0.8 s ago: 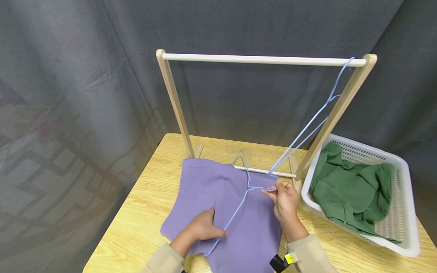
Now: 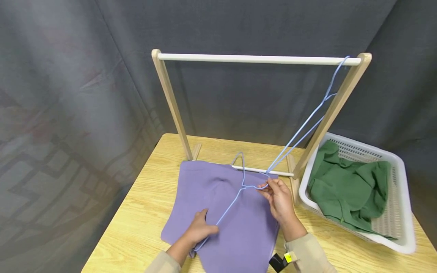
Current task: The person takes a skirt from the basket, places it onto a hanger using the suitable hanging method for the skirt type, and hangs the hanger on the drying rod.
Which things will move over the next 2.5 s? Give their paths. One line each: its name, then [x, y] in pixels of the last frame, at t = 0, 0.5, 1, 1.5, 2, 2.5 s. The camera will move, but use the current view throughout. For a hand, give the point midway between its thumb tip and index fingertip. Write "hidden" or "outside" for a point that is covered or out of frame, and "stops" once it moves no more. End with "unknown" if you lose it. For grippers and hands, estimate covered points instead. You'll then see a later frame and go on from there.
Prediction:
purple skirt: [223, 212] [227, 214] [230, 214] [232, 212] [233, 210] hidden
light blue wire hanger: [238, 194] [231, 187] [224, 183] [221, 176] [222, 170] hidden
left hand: [213, 223] [213, 223] [211, 218] [211, 213] [212, 208] unknown
right hand: [271, 182] [274, 182] [282, 187] [289, 189] [302, 190] unknown

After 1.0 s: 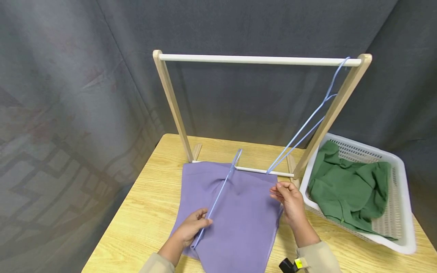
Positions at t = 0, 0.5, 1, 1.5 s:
light blue wire hanger: [225, 184] [221, 176] [222, 171] hidden
left hand: [211, 218] [212, 213] [213, 208] unknown
right hand: [283, 187] [290, 189] [302, 190] unknown

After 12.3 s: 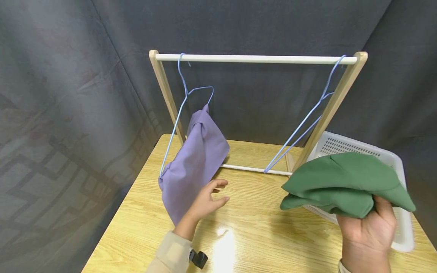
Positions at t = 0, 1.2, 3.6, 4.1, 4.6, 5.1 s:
green skirt: hidden [322, 186] [284, 204] [283, 204] [280, 203] [272, 205]

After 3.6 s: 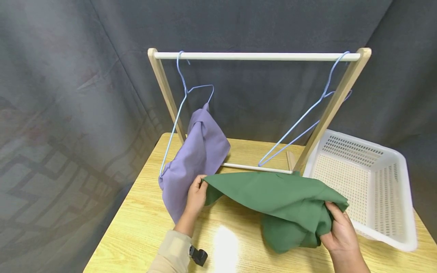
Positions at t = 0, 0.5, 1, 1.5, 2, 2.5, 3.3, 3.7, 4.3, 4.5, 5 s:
green skirt: [285, 203] [284, 203] [281, 202] [273, 205] [268, 210] [264, 214] [262, 215] [262, 213] [251, 214] [249, 216] [244, 221]
left hand: [210, 181] [208, 180] [205, 181] [202, 183] [201, 189] [201, 198] [212, 205] [209, 211] [199, 231] [195, 237] [203, 242]

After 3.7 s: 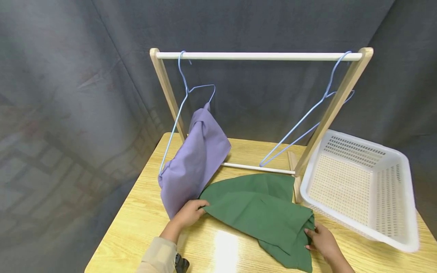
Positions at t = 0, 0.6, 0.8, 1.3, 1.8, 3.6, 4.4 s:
green skirt: [263, 213] [252, 214] [249, 216] [244, 220] [247, 224] [247, 227] [241, 225]
left hand: [210, 211] [200, 230] [196, 237] [203, 241] [223, 205] [240, 188] [219, 178]
right hand: [310, 230] [311, 220] [308, 218] [310, 221] [306, 216] [295, 214] [289, 199]

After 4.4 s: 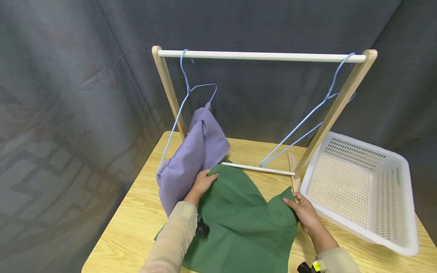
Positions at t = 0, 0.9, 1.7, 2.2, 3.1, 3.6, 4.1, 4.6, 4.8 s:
green skirt: [240, 225] [239, 218] [234, 214] [230, 214] [227, 212] [228, 206] stops
left hand: [219, 178] [198, 173] [182, 177] [175, 180] [178, 169] [180, 163] [181, 165] [179, 166] [178, 167]
right hand: [288, 200] [289, 191] [283, 181] [276, 181] [274, 183] [276, 178] [274, 179] [274, 185] [275, 186]

